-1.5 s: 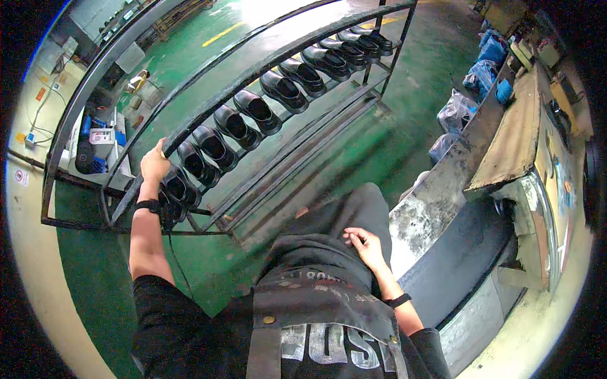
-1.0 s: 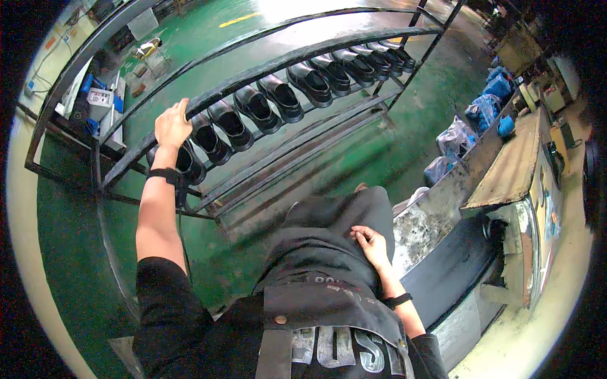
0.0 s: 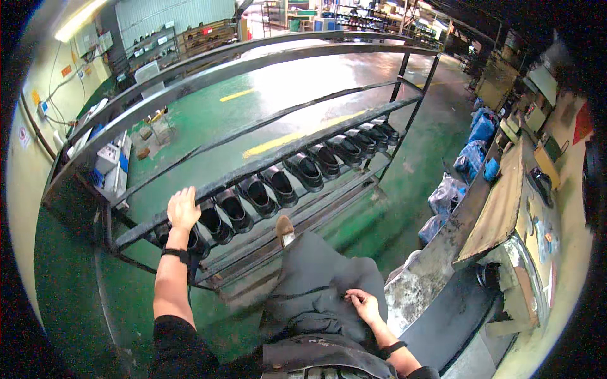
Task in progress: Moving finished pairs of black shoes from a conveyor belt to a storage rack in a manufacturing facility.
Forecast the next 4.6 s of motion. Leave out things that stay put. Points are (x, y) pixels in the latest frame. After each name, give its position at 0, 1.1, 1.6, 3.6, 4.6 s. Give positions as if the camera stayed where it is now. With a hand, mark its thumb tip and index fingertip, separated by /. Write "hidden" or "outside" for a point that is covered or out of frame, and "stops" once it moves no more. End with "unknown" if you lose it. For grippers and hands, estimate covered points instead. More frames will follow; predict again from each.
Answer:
left hand: (196, 206)/(192, 193) (291, 302)/(282, 302) (297, 251)/(293, 247) (319, 248)/(315, 247) (323, 251)/(320, 250)

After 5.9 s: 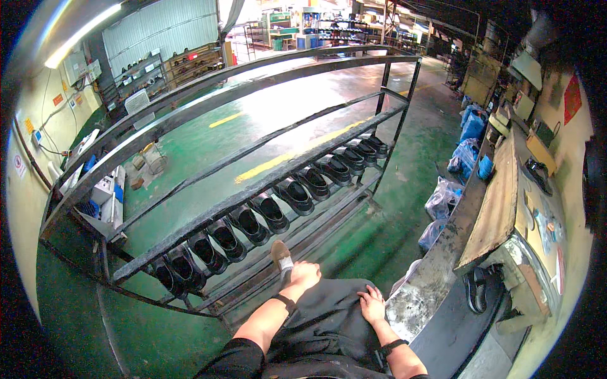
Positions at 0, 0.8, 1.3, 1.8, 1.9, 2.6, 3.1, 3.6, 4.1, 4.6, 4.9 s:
right hand: (361, 300)/(359, 294) (359, 300)/(358, 294) (360, 300)/(359, 294) (357, 300)/(356, 293) (357, 300)/(357, 294) (358, 299)/(355, 292) (401, 363)/(422, 329) outside outside outside outside

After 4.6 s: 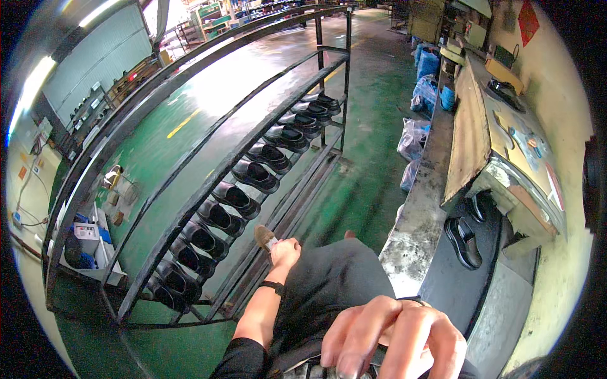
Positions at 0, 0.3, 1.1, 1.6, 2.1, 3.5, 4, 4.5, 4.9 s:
right hand: outside outside (404, 365)/(389, 364) (349, 242)/(334, 195) outside (354, 377)/outside outside outside outside

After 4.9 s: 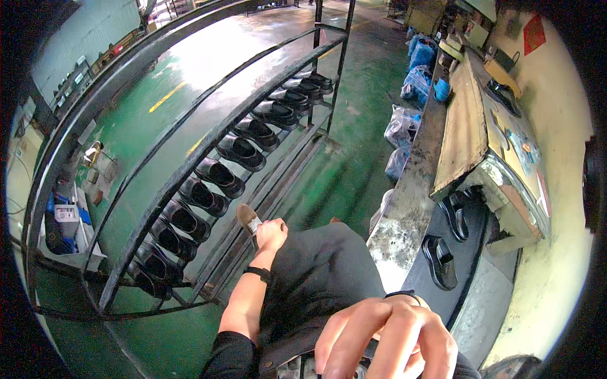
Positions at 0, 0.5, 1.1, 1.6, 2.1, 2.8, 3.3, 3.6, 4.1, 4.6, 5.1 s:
black leather slip-on shoe: (439, 262) (439, 262) (439, 262) (439, 262) (439, 262) (433, 277) (417, 290) (380, 306) (364, 314) (357, 304) (271, 291)
black leather slip-on shoe: (454, 217) (454, 217) (454, 217) (454, 217) (449, 225) (443, 265) (417, 261) (378, 268) (357, 278) (355, 259) (253, 255)
left hand: (284, 226)/(281, 228) (287, 225)/(283, 227) (283, 225)/(280, 225) (274, 225)/(273, 225) (274, 228)/(272, 228) (273, 228)/(271, 227) (351, 237)/(354, 231) (353, 255)/(359, 244) (327, 266)/(339, 256) (341, 287)/(337, 279) (254, 294)/(250, 291)
right hand: outside (301, 242)/(294, 226) (333, 269)/(329, 258) (438, 240)/(440, 230) (447, 232)/(448, 228) (437, 277)/(437, 277) (421, 279)/(421, 276) (383, 287)/(382, 282) (368, 295)/(366, 290) (357, 281)/(358, 279) (294, 269)/(280, 264)

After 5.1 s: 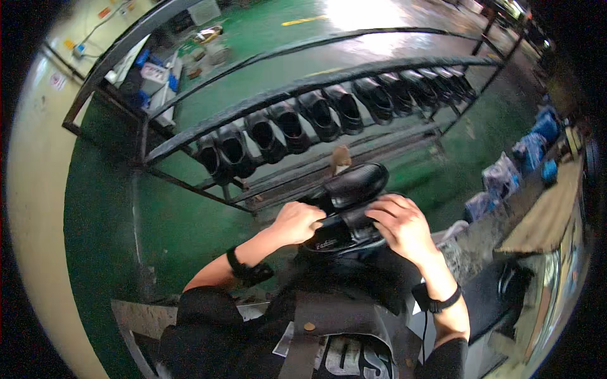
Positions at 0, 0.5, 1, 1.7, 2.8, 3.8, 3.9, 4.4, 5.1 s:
black leather slip-on shoe: (347, 232) (192, 114) (181, 111) stops
black leather slip-on shoe: (345, 190) (157, 105) (156, 128) (152, 130) stops
left hand: (318, 226)/(316, 221) (168, 141)/(165, 133) (152, 116)/(151, 122) (180, 132)/(178, 109) (390, 238)/(393, 235) (381, 239)/(390, 232) (381, 239)/(390, 233) (378, 241)/(389, 233) (382, 245)/(391, 234)
right hand: (379, 226)/(372, 213) (402, 243)/(399, 234) (399, 247)/(397, 243) (399, 247)/(397, 243) (386, 242)/(390, 240) (380, 244)/(382, 242) stops

